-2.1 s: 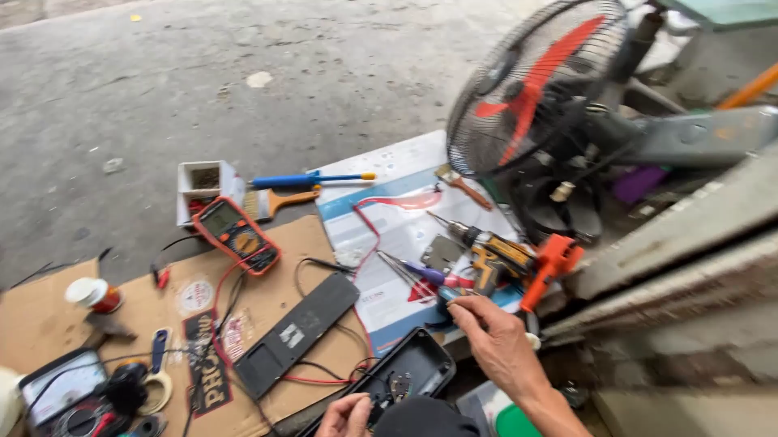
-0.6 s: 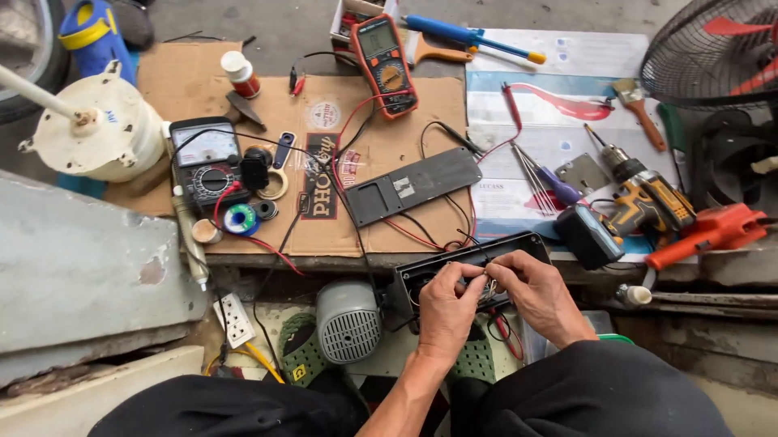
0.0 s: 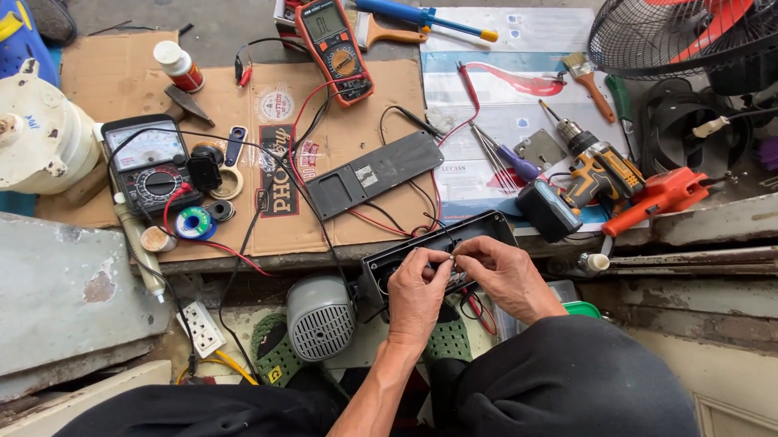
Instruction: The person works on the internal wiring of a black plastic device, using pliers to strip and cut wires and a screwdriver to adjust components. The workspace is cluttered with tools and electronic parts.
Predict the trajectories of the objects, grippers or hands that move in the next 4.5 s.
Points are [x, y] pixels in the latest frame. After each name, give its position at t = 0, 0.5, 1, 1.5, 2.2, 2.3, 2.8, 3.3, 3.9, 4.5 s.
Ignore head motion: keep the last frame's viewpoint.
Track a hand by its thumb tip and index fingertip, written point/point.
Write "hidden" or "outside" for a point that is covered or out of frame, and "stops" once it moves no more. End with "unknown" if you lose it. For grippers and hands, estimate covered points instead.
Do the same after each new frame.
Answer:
yellow and black cordless drill: [588, 176] [588, 176] [588, 176] [588, 176] [591, 174] [590, 176] [574, 115] [541, 62] [529, 65] [529, 65]
flat black plastic cover plate: [373, 175] [373, 175] [373, 175] [373, 175] [373, 175] [373, 175] [373, 175] [373, 175] [379, 171] [424, 89]
small black switch with wires: [442, 265] [436, 261] [443, 258] [445, 257] [443, 253] [442, 254] [422, 272] [433, 284] [453, 252] [449, 253]
left hand: [450, 264]/[449, 261] [447, 260]/[448, 256] [450, 259]/[452, 254] [454, 255]/[455, 252] [446, 252]/[444, 251] [446, 253]/[443, 252] [427, 272]/[424, 268] [435, 282]/[431, 278] [457, 250]/[455, 250] [455, 249]/[452, 251]
right hand: [461, 262]/[455, 253] [461, 256]/[463, 255] [463, 251]/[463, 254] [471, 241]/[478, 257] [577, 179]/[586, 191] [572, 177]/[573, 187] [563, 113]/[559, 125] [528, 73]/[526, 80] [402, 189]/[379, 150] [437, 129]/[438, 67]

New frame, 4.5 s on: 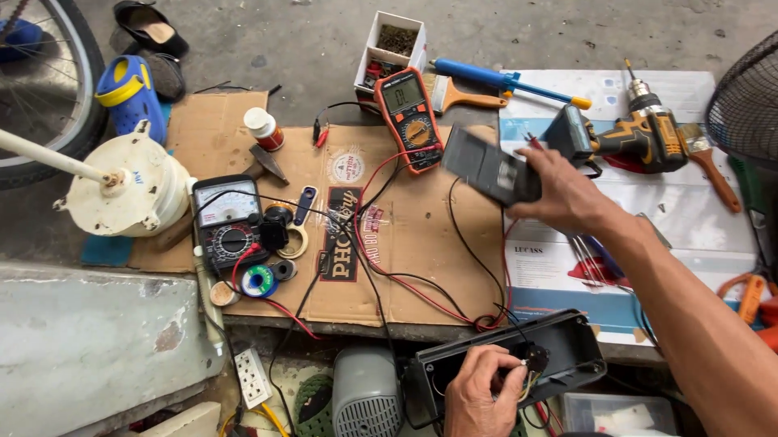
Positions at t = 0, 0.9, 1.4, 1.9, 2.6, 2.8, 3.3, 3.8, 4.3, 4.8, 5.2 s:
flat black plastic cover plate: [501, 171] [485, 218] stops
orange-handled long-nose pliers: hidden hidden hidden hidden hidden hidden outside outside outside [543, 410] [576, 409]
small black switch with wires: [513, 371] [513, 371] [503, 356] [493, 344] [492, 339] [490, 335] [499, 350] [509, 375] [515, 371] [517, 366] [521, 371]
left hand: [521, 369]/[517, 369] [514, 365]/[516, 370] [507, 354]/[503, 350] [495, 339]/[487, 336] [500, 326]/[488, 327] [498, 327]/[486, 324] [507, 340]/[496, 340] [514, 371]/[513, 362] [518, 371]/[522, 366] [522, 367]/[525, 362] [523, 373]/[527, 369]
right hand: [511, 217]/[519, 149] [691, 349]/[716, 316] outside outside outside outside outside outside outside/[551, 433] [537, 425]/[498, 422] [563, 422]/[541, 388]

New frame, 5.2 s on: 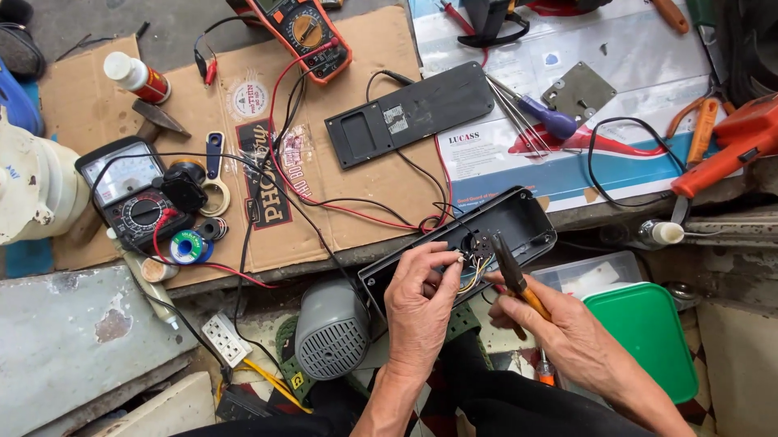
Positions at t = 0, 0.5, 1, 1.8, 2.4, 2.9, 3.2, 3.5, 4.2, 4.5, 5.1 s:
orange-handled long-nose pliers: [518, 285] [507, 292] [500, 290] [508, 290] [499, 303] [517, 298] [508, 309] [538, 291] [583, 261] [550, 300] [492, 317]
left hand: [457, 265]/[460, 260] [462, 268]/[464, 270] [461, 273]/[460, 274] [461, 271]/[461, 273] [458, 274]/[460, 275] [464, 280]/[466, 281] [464, 273]/[472, 272] [464, 269]/[474, 264] [456, 265]/[465, 258] [459, 269]/[465, 259] [462, 277]/[472, 266]
right hand: [504, 301]/[485, 275] [512, 310]/[501, 277] [500, 308]/[492, 273] [509, 302]/[523, 308] [485, 311]/[514, 347] [501, 306]/[512, 351] [495, 319]/[485, 348] [524, 298]/[504, 310] [566, 265]/[563, 284] [542, 312]/[521, 340] [496, 330]/[477, 350]

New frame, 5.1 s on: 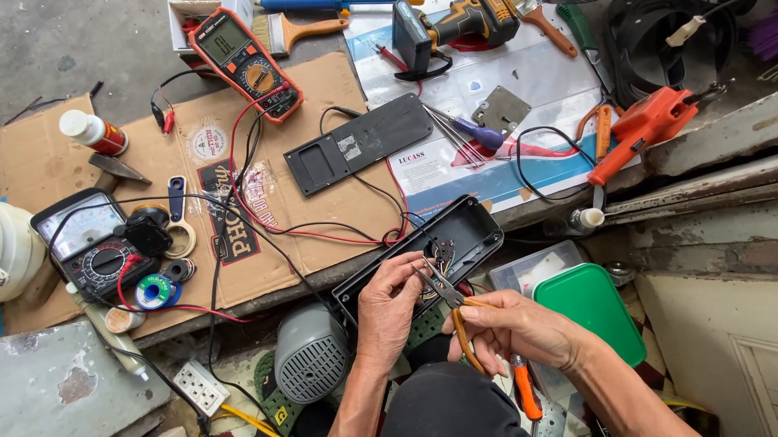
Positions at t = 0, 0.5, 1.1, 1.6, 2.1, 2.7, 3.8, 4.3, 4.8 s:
orange-handled long-nose pliers: [456, 301] [459, 298] [453, 298] [452, 304] [460, 305] [459, 303] [452, 299] [448, 298] [499, 237]
right hand: [460, 311]/[448, 334] [463, 306]/[450, 333] [452, 309]/[443, 332] [445, 312]/[454, 346] [454, 312]/[436, 328] [453, 312]/[443, 335] [448, 300]/[449, 337] [442, 314]/[463, 330] [494, 241]/[475, 258]

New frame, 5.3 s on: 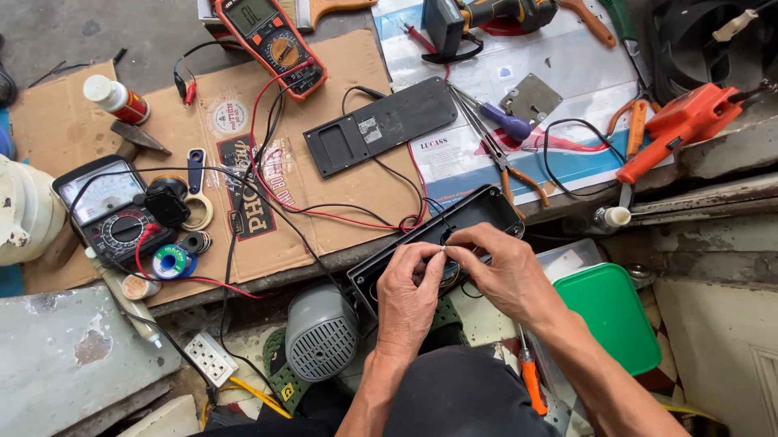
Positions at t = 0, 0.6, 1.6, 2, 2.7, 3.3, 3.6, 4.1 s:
left hand: [439, 253]/[443, 253] [441, 256]/[446, 256] [444, 256]/[446, 252] [445, 255]/[446, 253] [446, 261]/[447, 258] [452, 263]/[452, 262] [443, 261]/[443, 261] [426, 258]/[427, 256]
right hand: [450, 249]/[444, 237] [453, 251]/[450, 249] [457, 256]/[452, 251] [458, 256]/[454, 247] [453, 259]/[450, 251] [456, 254]/[458, 256] [479, 234]/[470, 241] [461, 235]/[452, 248]

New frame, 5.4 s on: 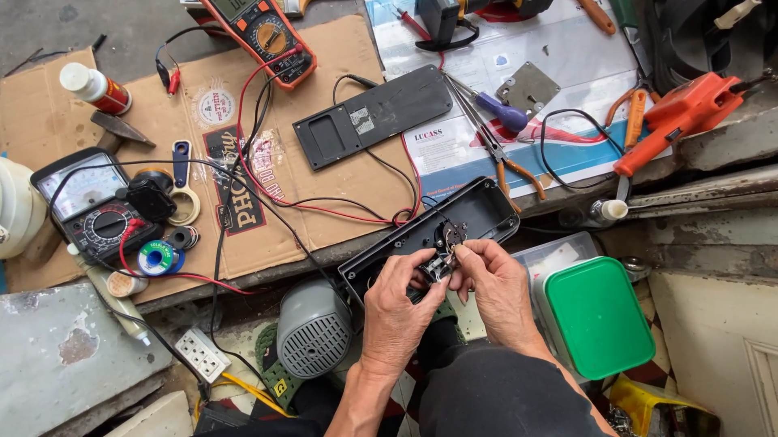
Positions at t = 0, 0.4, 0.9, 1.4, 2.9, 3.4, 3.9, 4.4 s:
small black switch with wires: [438, 266] [438, 267] [438, 268] [438, 270] [441, 269] [440, 270] [437, 275] [440, 282]
right hand: [458, 248]/[453, 255] [464, 240]/[458, 248] [464, 240]/[458, 247] [461, 252]/[458, 249] [460, 259]/[457, 267] [457, 261]/[456, 270] [455, 264]/[455, 275] [463, 257]/[463, 270]

